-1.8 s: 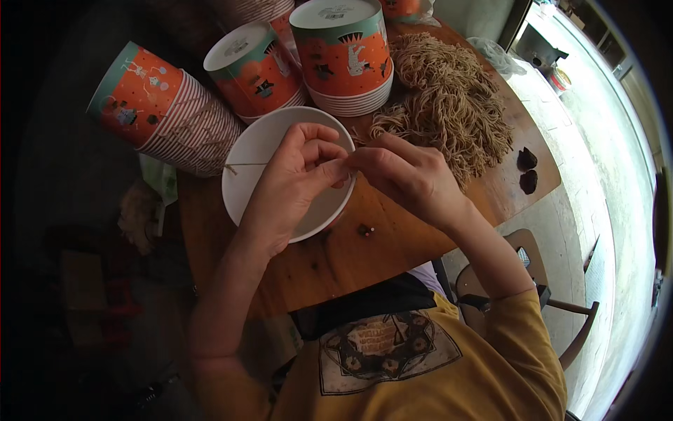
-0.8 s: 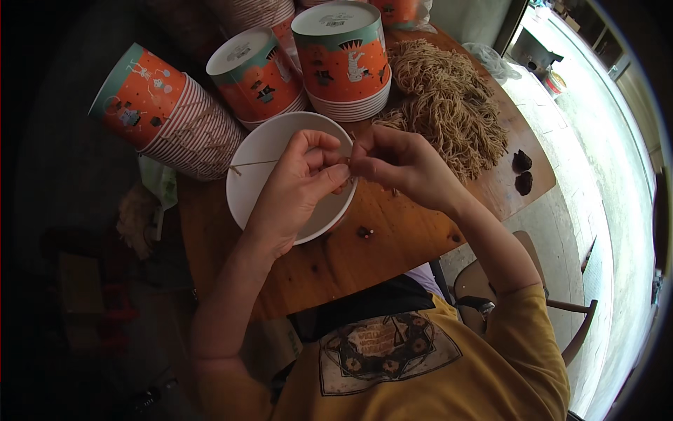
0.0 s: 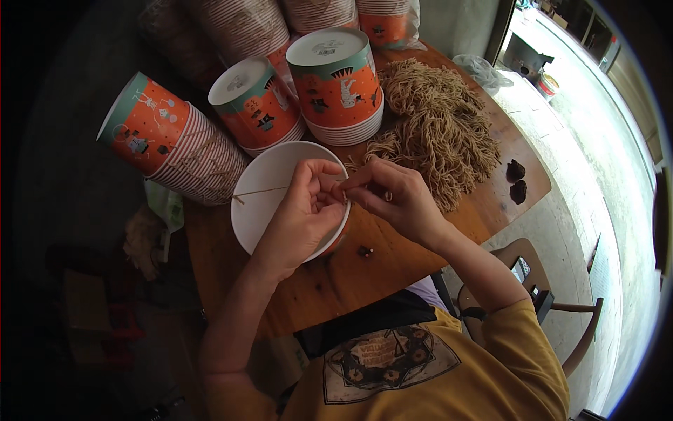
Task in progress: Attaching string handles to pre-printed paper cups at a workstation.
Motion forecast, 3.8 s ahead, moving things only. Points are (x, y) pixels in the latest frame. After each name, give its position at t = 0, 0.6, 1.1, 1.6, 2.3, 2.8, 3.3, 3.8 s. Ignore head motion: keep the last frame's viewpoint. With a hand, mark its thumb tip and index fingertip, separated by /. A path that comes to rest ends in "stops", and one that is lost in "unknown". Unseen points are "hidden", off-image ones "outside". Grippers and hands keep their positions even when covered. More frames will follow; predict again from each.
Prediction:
left hand: (345, 203)/(338, 172) (339, 204)/(335, 193) (340, 203)/(338, 200) (345, 200)/(343, 198) (343, 199)/(340, 197) (347, 196)/(344, 196) (344, 189)/(346, 196) (345, 197)/(348, 198)
right hand: (355, 196)/(355, 188) (355, 198)/(350, 185) (355, 204)/(358, 186) (357, 210)/(360, 192) (356, 204)/(358, 195) (356, 200)/(358, 192) (356, 206)/(359, 194) (362, 193)/(360, 195)

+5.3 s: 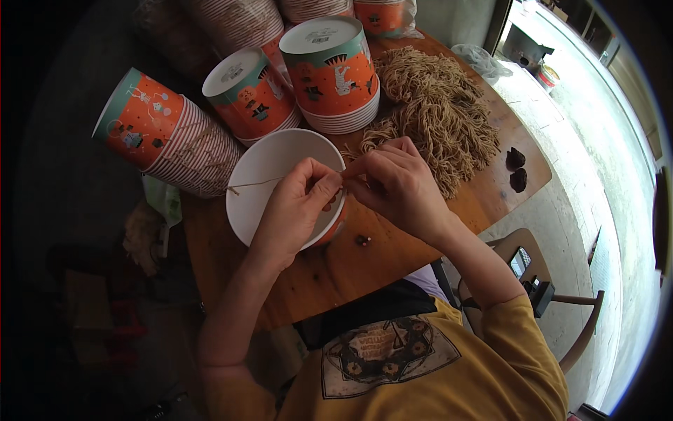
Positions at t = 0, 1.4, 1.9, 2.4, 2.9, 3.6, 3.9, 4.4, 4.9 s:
orange and teal paper cup: (286, 191) (289, 188) (262, 201) (205, 187) (99, 95) (135, 116) stops
orange and teal paper cup: (248, 94) (248, 94) (248, 94) (248, 94) (248, 94) (247, 90) (240, 77) (211, 39) (256, 133)
tan string handle: (277, 180) (273, 187) (238, 199) (205, 103) hidden hidden hidden hidden hidden
left hand: (337, 171)/(338, 183) (356, 179)/(349, 172) (324, 203)/(325, 183) (136, 162)/(141, 140) (70, 137)/(48, 111) (113, 132)/(93, 126) (117, 139)/(92, 142) (194, 144)/(177, 125) (189, 145)/(195, 122)
right hand: (352, 187)/(358, 176) (368, 172)/(366, 163) (361, 159)/(361, 148) (286, 158)/(255, 115) (114, 26)/(132, 37) (224, 92)/(229, 71) (214, 80)/(221, 63) (192, 29)/(199, 7) (388, 86)/(372, 75)

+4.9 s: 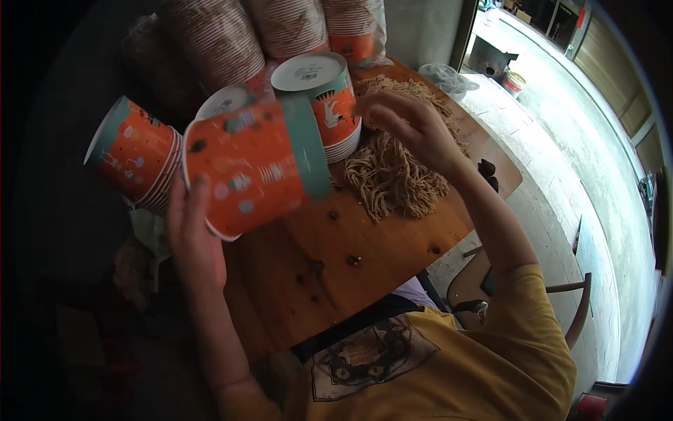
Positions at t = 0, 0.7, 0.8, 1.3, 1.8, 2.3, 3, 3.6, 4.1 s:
orange and teal paper cup: (256, 166) (281, 197) (280, 196) (279, 201) (279, 201) (283, 199) (280, 208) (283, 202) (281, 201)
tan string handle: hidden hidden hidden (375, 182) (379, 226) (355, 238) (302, 227) (300, 234) (298, 220)
left hand: (197, 178)/(197, 156) (320, 231)/(310, 210) (323, 231)/(314, 209) (370, 227)/(369, 191) (313, 313)/(314, 297) (302, 219)/(304, 192) (257, 230)/(262, 214) (275, 227)/(278, 210) (292, 225)/(291, 201)
right hand: (371, 120)/(355, 110) (382, 173)/(384, 166) (381, 175)/(384, 168) (380, 219)/(381, 209) (328, 314)/(336, 303) (357, 240)/(360, 239) (305, 227)/(309, 224) (304, 240)/(309, 234) (304, 219)/(312, 207)

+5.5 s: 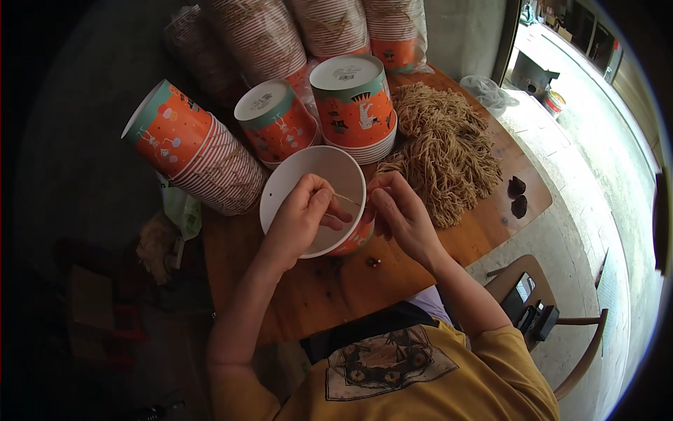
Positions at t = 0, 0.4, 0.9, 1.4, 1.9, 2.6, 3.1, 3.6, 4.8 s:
tan string handle: (349, 200) (351, 188) (353, 193) (358, 181) (370, 177) (365, 187) (382, 175) (385, 185) (386, 190)
left hand: (329, 188)/(334, 194) (335, 179)/(339, 177) (344, 178)/(343, 184) (356, 190)/(362, 199) (363, 178)/(369, 181) (379, 194)/(387, 196) (372, 177)/(380, 190) (376, 181)/(387, 187) (379, 200)/(378, 177)
right hand: (377, 189)/(369, 190) (363, 198)/(366, 199) (364, 200)/(364, 198) (364, 198)/(365, 196) (386, 186)/(385, 179) (347, 167)/(344, 165) (386, 164)/(384, 152) (396, 194)/(399, 184) (396, 195)/(401, 186)

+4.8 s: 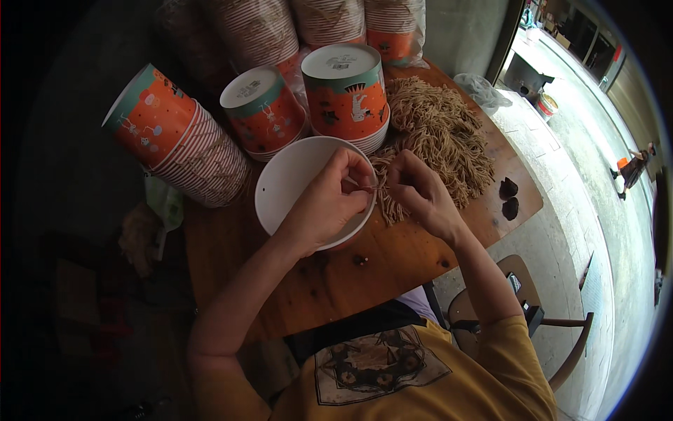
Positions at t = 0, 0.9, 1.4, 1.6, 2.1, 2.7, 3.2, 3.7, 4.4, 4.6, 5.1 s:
tan string handle: (377, 187) (366, 188) stops
left hand: (369, 197)/(370, 173) (351, 191)/(354, 170) (356, 187)/(355, 183) (360, 187)/(356, 180) (362, 188)/(367, 185) (361, 182)/(366, 192) (362, 174)/(365, 184) (358, 181)/(360, 177) (360, 177)/(363, 180) (362, 182)/(365, 176) (364, 190)/(366, 177)
right hand: (388, 193)/(393, 184) (377, 192)/(380, 180) (370, 192)/(378, 180) (371, 190)/(375, 180) (376, 189)/(379, 180) (375, 189)/(378, 181) (374, 188)/(376, 176) (378, 178)/(373, 182) stops

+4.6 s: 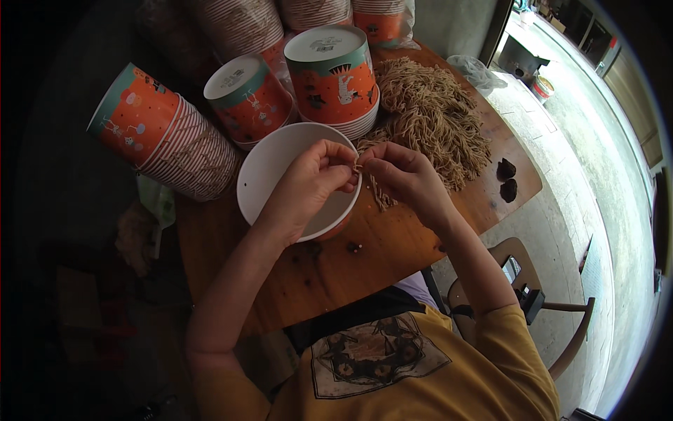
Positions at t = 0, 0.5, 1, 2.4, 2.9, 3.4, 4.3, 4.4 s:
left hand: (351, 165)/(354, 159) (354, 174)/(356, 160) (354, 177)/(353, 171) (349, 176)/(349, 174) (351, 171)/(348, 168) stops
right hand: (370, 161)/(361, 164) (371, 164)/(361, 167) (368, 173)/(363, 166) (370, 177)/(372, 172) (371, 183)/(375, 180) (374, 181)/(377, 180) (376, 176)/(377, 177) (377, 176)/(378, 177)

